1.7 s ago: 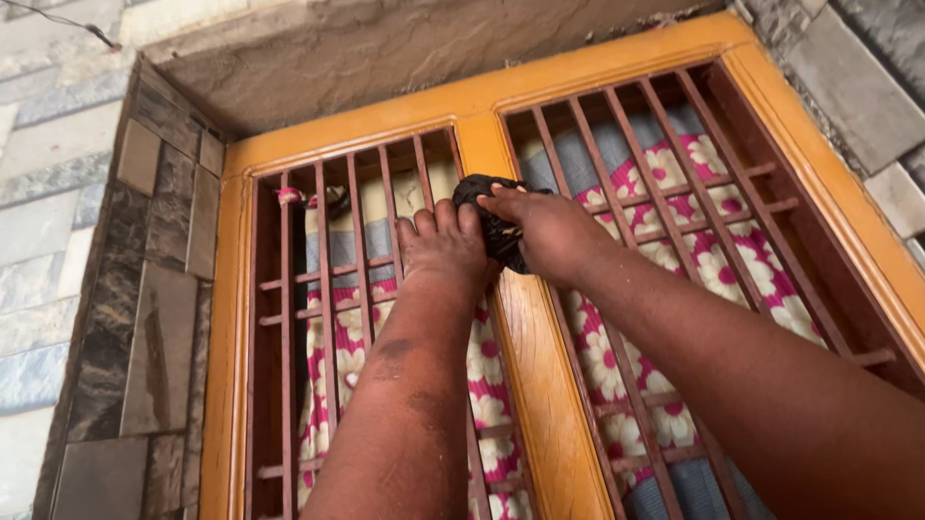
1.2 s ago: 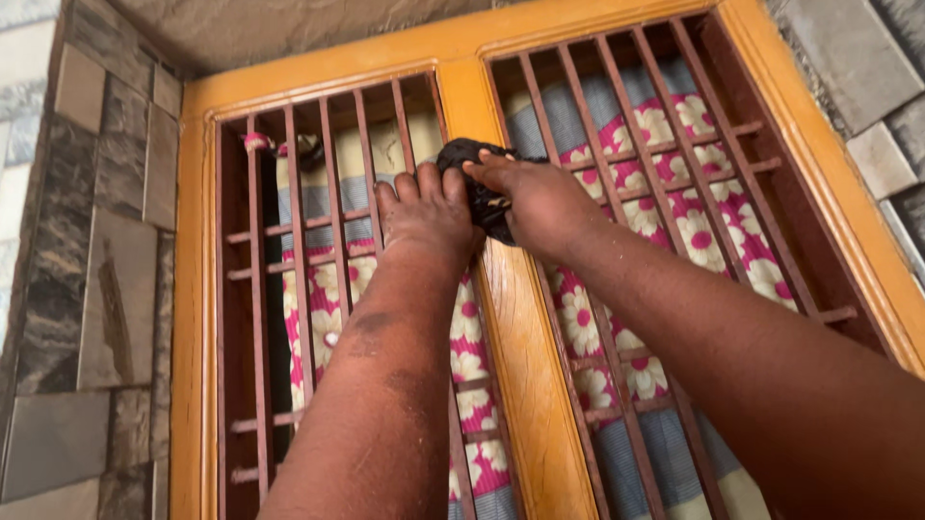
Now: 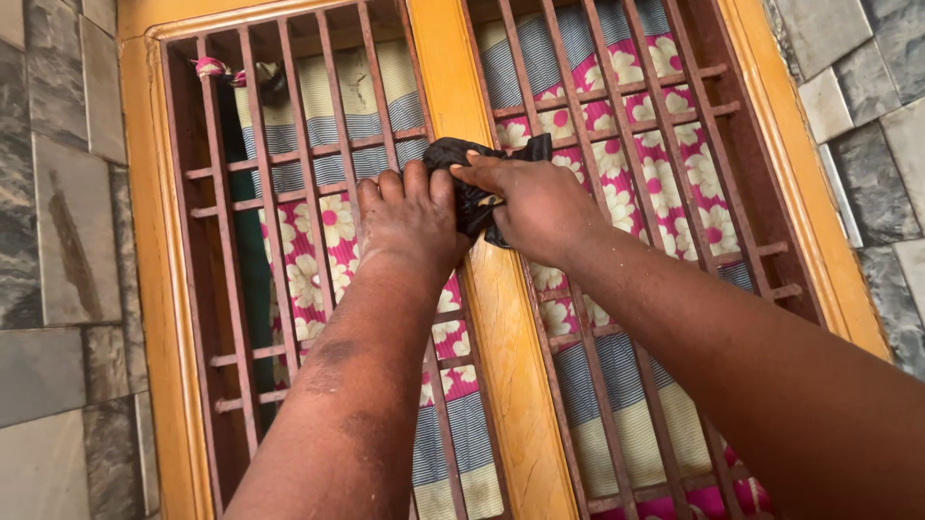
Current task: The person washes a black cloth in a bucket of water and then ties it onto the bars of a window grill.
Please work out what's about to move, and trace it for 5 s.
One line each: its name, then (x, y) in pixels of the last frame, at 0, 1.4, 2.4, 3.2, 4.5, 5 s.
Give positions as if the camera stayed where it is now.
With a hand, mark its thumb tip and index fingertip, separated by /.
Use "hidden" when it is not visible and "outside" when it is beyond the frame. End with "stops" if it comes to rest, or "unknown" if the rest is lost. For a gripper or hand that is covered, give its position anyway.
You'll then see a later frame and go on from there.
black cloth: (474, 188) (490, 285) (482, 318) (496, 386) (503, 438) (511, 476)
left hand: (463, 233)/(433, 169) (474, 329)/(443, 240) (468, 361)/(442, 282) (480, 426)/(460, 349) (479, 468)/(478, 410) outside/(480, 453)
right hand: (506, 201)/(459, 165) (513, 307)/(477, 264) (496, 355)/(478, 307) (517, 413)/(495, 372) (531, 490)/(505, 438) (538, 515)/(516, 465)

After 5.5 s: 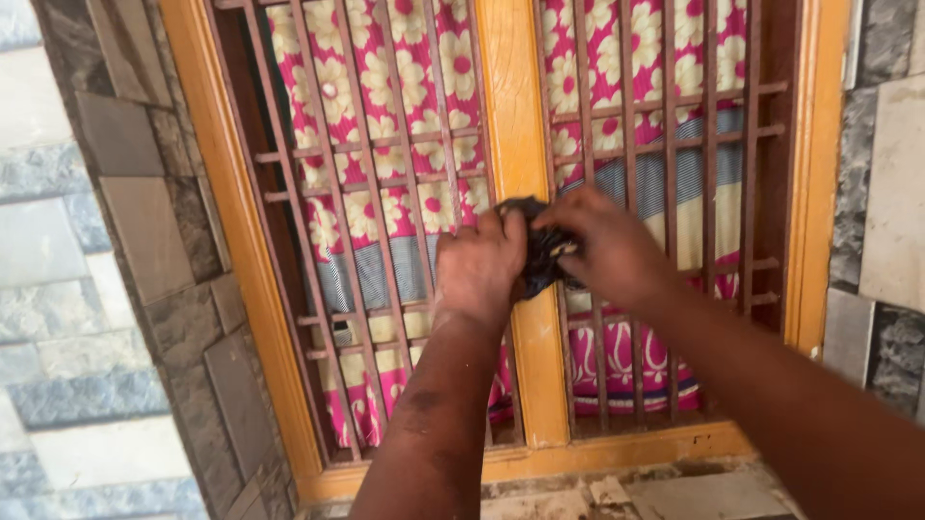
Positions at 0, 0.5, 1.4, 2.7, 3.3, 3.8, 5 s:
black cloth: (536, 246) (536, 258) (548, 400) (531, 365) (540, 419) (590, 385) (498, 90)
left hand: (508, 280)/(500, 223) (506, 281)/(506, 250) (537, 418)/(515, 354) (514, 388)/(505, 355) (525, 439)/(516, 410) (558, 431)/(539, 357) (486, 162)/(457, 89)
right hand: (565, 265)/(542, 228) (555, 298)/(543, 255) (575, 394)/(547, 362) (553, 391)/(539, 362) (561, 442)/(549, 419) (624, 387)/(584, 352) (533, 115)/(512, 67)

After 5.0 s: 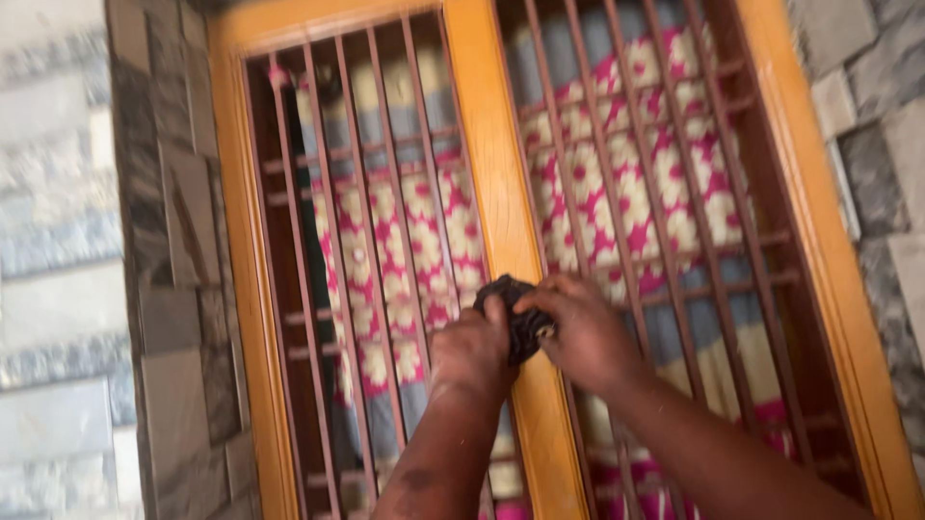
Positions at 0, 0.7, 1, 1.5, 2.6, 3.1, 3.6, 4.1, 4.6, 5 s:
black cloth: (516, 315) (529, 444) outside outside outside (709, 343) (596, 151) (500, 51) (469, 160) (447, 118)
left hand: (512, 366)/(484, 310) (500, 506)/(495, 449) outside outside outside (691, 389)/(659, 304) (556, 188)/(531, 103) (468, 96)/outside (405, 202)/(402, 125) (413, 125)/(392, 53)
right hand: (545, 338)/(524, 306) (554, 476)/(535, 439) outside outside outside (757, 351)/(728, 336) (623, 223)/(600, 172) (536, 112)/outside (546, 179)/(492, 139) (473, 193)/(440, 149)

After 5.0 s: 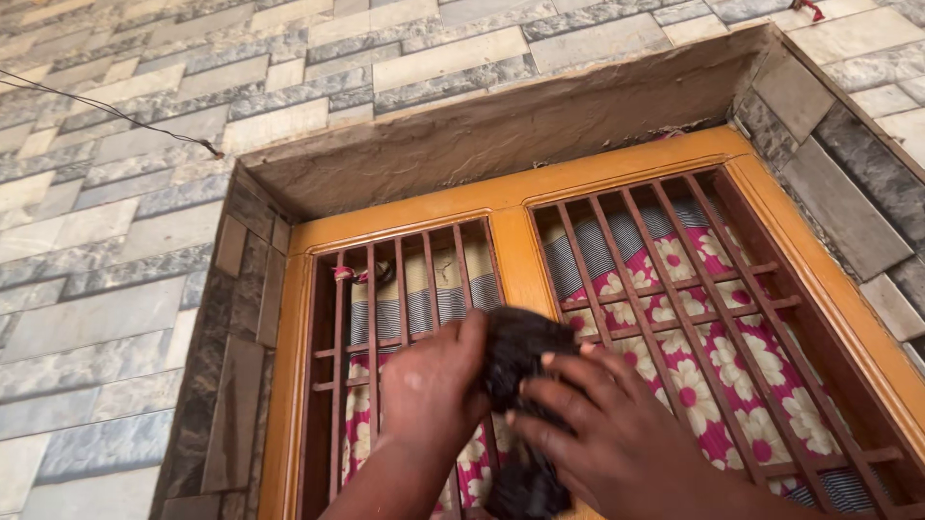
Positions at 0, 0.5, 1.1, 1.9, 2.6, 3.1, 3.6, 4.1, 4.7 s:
black cloth: (523, 383) (492, 298) (493, 278) (500, 210) (513, 217) (510, 220) (518, 230) (521, 249) (526, 267)
left hand: (488, 384)/(473, 324) (475, 333)/(441, 277) (494, 319)/(465, 269) (529, 261)/(495, 219) (542, 256)/(494, 213) (541, 265)/(501, 208) (535, 271)/(505, 222) (538, 311)/(505, 253) (536, 321)/(508, 270)
right hand: (554, 464)/(520, 419) (554, 373)/(506, 328) (492, 313)/(504, 283) (517, 235)/(509, 211) (535, 236)/(517, 217) (536, 254)/(528, 244) (538, 267)/(530, 260) (541, 295)/(530, 284) (551, 291)/(542, 238)

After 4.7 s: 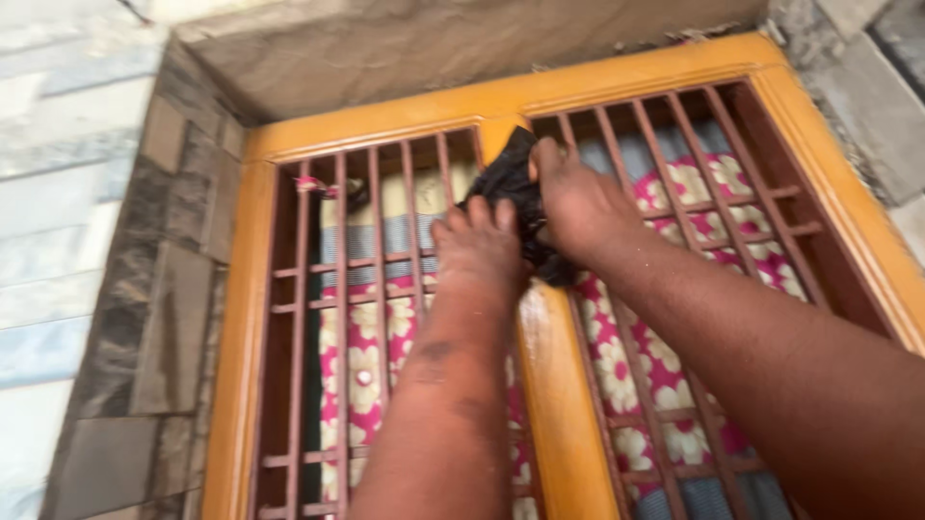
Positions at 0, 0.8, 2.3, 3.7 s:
black cloth: (520, 199) (534, 231) (533, 278) (534, 317)
left hand: (529, 268)/(497, 203) (530, 286)/(498, 226) (532, 326)/(498, 265) (531, 368)/(503, 295)
right hand: (550, 230)/(543, 162) (551, 225)/(517, 198) (566, 288)/(532, 247) (567, 317)/(538, 288)

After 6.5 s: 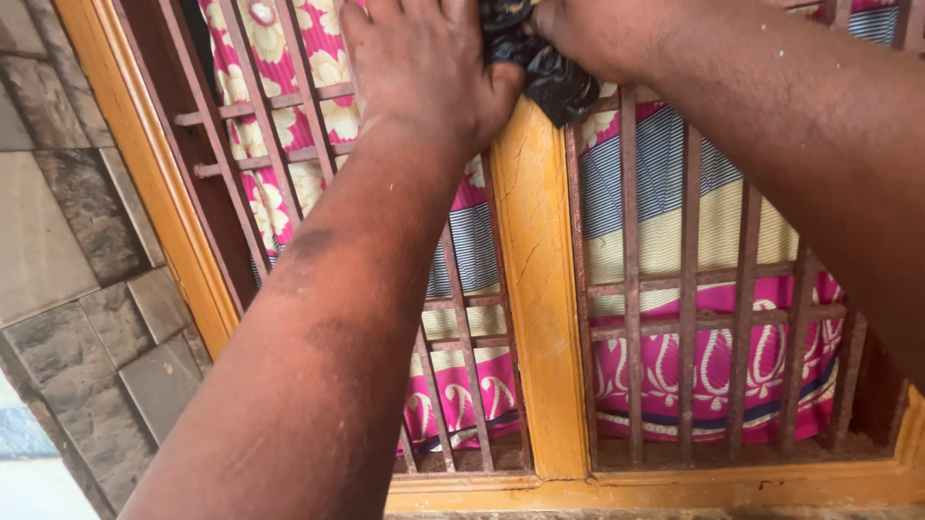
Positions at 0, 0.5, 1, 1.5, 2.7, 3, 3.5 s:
black cloth: (538, 55) (506, 83) (514, 134) (515, 189) (516, 313) (525, 378) (524, 450)
right hand: (535, 14)/(559, 15) (542, 95)/(506, 29) (551, 169)/(514, 100) (556, 224)/(518, 160) (561, 356)/(525, 296) (573, 412)/(531, 359) (583, 490)/(544, 448)

